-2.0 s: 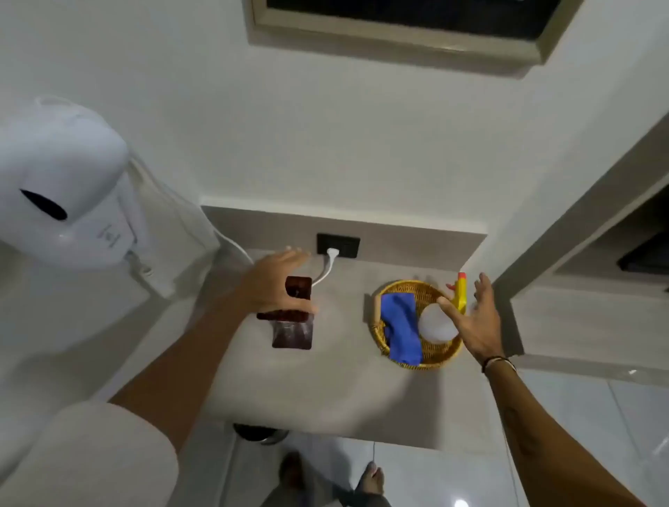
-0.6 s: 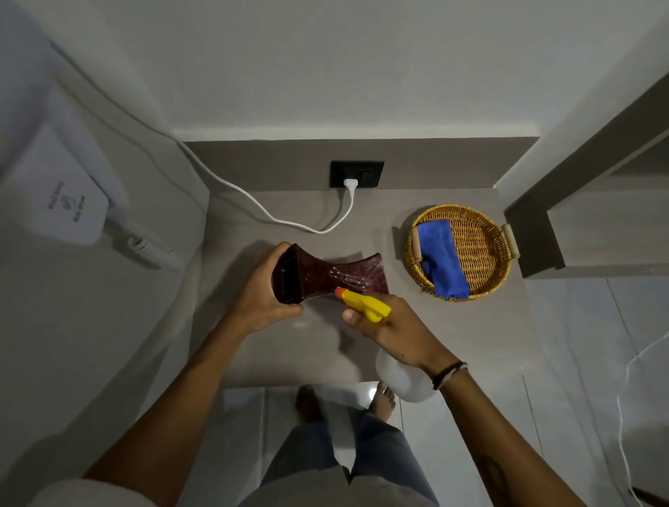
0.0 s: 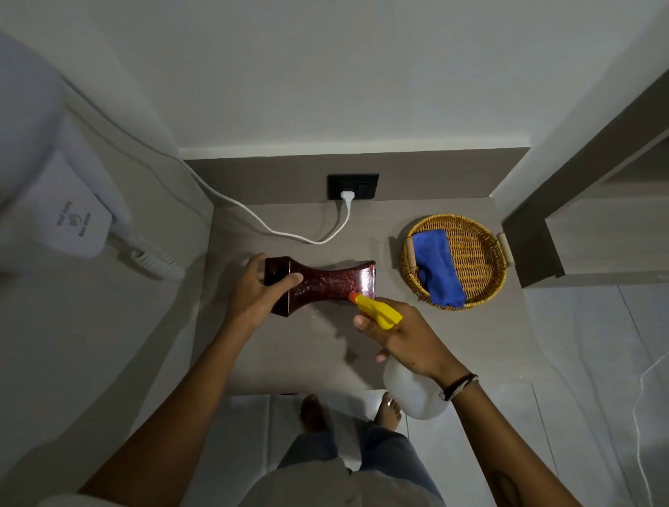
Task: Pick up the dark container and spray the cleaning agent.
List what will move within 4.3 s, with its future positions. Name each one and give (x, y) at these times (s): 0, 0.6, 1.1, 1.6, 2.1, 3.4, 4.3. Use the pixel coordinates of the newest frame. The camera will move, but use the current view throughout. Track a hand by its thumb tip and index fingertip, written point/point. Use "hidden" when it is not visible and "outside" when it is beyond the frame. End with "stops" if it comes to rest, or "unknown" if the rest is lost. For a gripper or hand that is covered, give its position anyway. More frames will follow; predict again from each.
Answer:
dark red flared vase: (320, 285) (317, 286) (316, 284) (317, 280) (325, 275) (329, 287) (343, 284)
white spray bottle with yellow nozzle: (405, 368) (417, 361) (407, 364) (400, 356) (408, 350) (435, 360) (488, 248)
left hand: (299, 275)/(281, 259) (290, 330)/(274, 265) (289, 277)/(281, 284) (304, 293)/(283, 263) (307, 304)/(293, 251) (304, 273)/(291, 283) (341, 312)/(319, 255)
right hand: (355, 316)/(350, 296) (366, 302)/(375, 315) (353, 319)/(361, 322) (344, 303)/(351, 309) (353, 295)/(352, 300) (385, 308)/(398, 322) (481, 219)/(491, 201)

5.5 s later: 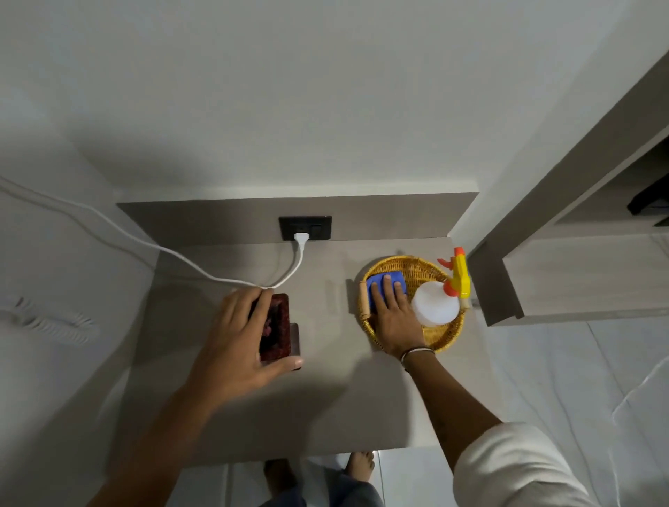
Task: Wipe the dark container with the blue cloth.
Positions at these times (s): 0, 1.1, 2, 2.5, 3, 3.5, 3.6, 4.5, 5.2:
dark red flared vase: (278, 335) (277, 348) (265, 348) (266, 348) (262, 346) (251, 349) (246, 348) (258, 347) (253, 349)
blue cloth: (385, 290) (342, 363) (256, 374) (265, 369) (273, 358) (315, 381) (317, 375) (293, 359) (278, 350)
left hand: (301, 359)/(268, 297) (263, 370)/(250, 301) (249, 376)/(241, 311) (251, 375)/(243, 312) (249, 375)/(238, 315) (234, 331)/(210, 298) (225, 328)/(206, 285) (246, 370)/(235, 305) (233, 375)/(217, 309)
right hand: (372, 313)/(378, 279) (351, 373)/(356, 330) (260, 378)/(257, 332) (274, 371)/(271, 328) (279, 372)/(271, 330) (329, 363)/(322, 337) (330, 357)/(321, 332) (307, 355)/(310, 320) (283, 379)/(277, 335)

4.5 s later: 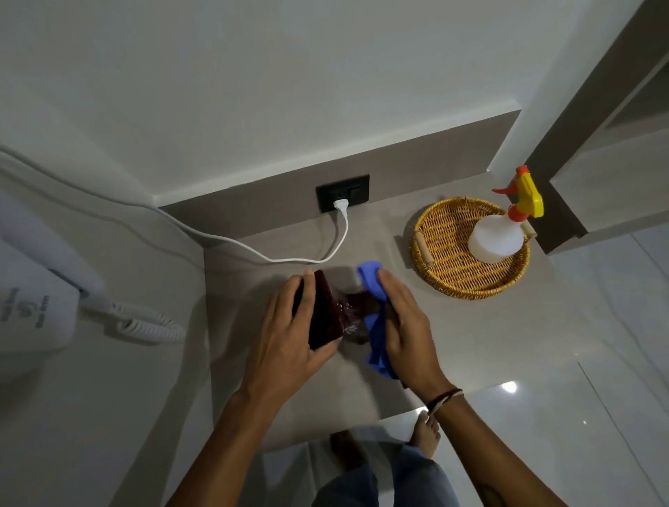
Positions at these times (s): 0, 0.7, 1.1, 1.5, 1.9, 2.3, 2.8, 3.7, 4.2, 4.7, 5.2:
dark red flared vase: (342, 312) (335, 316) (346, 311) (348, 313) (356, 306) (348, 304) (348, 312) (351, 309) (351, 303) (354, 300) (366, 300)
blue cloth: (376, 318) (357, 315) (323, 320) (431, 333) (422, 334) (397, 315) (382, 285) (394, 281) (413, 330) (409, 317) (339, 304)
left hand: (337, 336)/(308, 277) (322, 346)/(290, 286) (326, 338)/(294, 283) (332, 309)/(314, 303) (354, 341)/(301, 271) (331, 339)/(314, 300) (340, 354)/(309, 294) (340, 351)/(310, 294) (344, 310)/(298, 262) (345, 333)/(312, 269) (338, 333)/(325, 268)
right hand: (392, 309)/(386, 274) (370, 341)/(355, 298) (340, 342)/(327, 296) (449, 318)/(433, 288) (433, 316)/(416, 290) (414, 304)/(412, 269) (405, 318)/(386, 277) (414, 315)/(396, 272) (420, 318)/(400, 296) (419, 301)/(397, 279) (360, 326)/(345, 283)

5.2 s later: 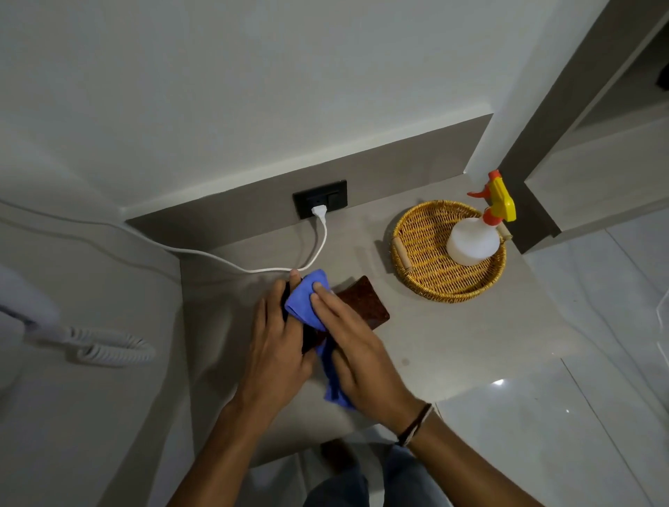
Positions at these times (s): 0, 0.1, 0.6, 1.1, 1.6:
dark red flared vase: (343, 309) (333, 313) (325, 316) (319, 319) (342, 299)
blue cloth: (314, 317) (328, 318) (330, 313) (349, 305) (426, 233)
left hand: (315, 345)/(299, 279) (312, 348)/(285, 284) (309, 353)/(279, 290) (306, 359)/(284, 290) (335, 345)/(327, 266)
right hand: (336, 338)/(319, 294) (347, 344)/(331, 303) (351, 341)/(336, 297) (368, 337)/(353, 298) (441, 261)/(432, 220)

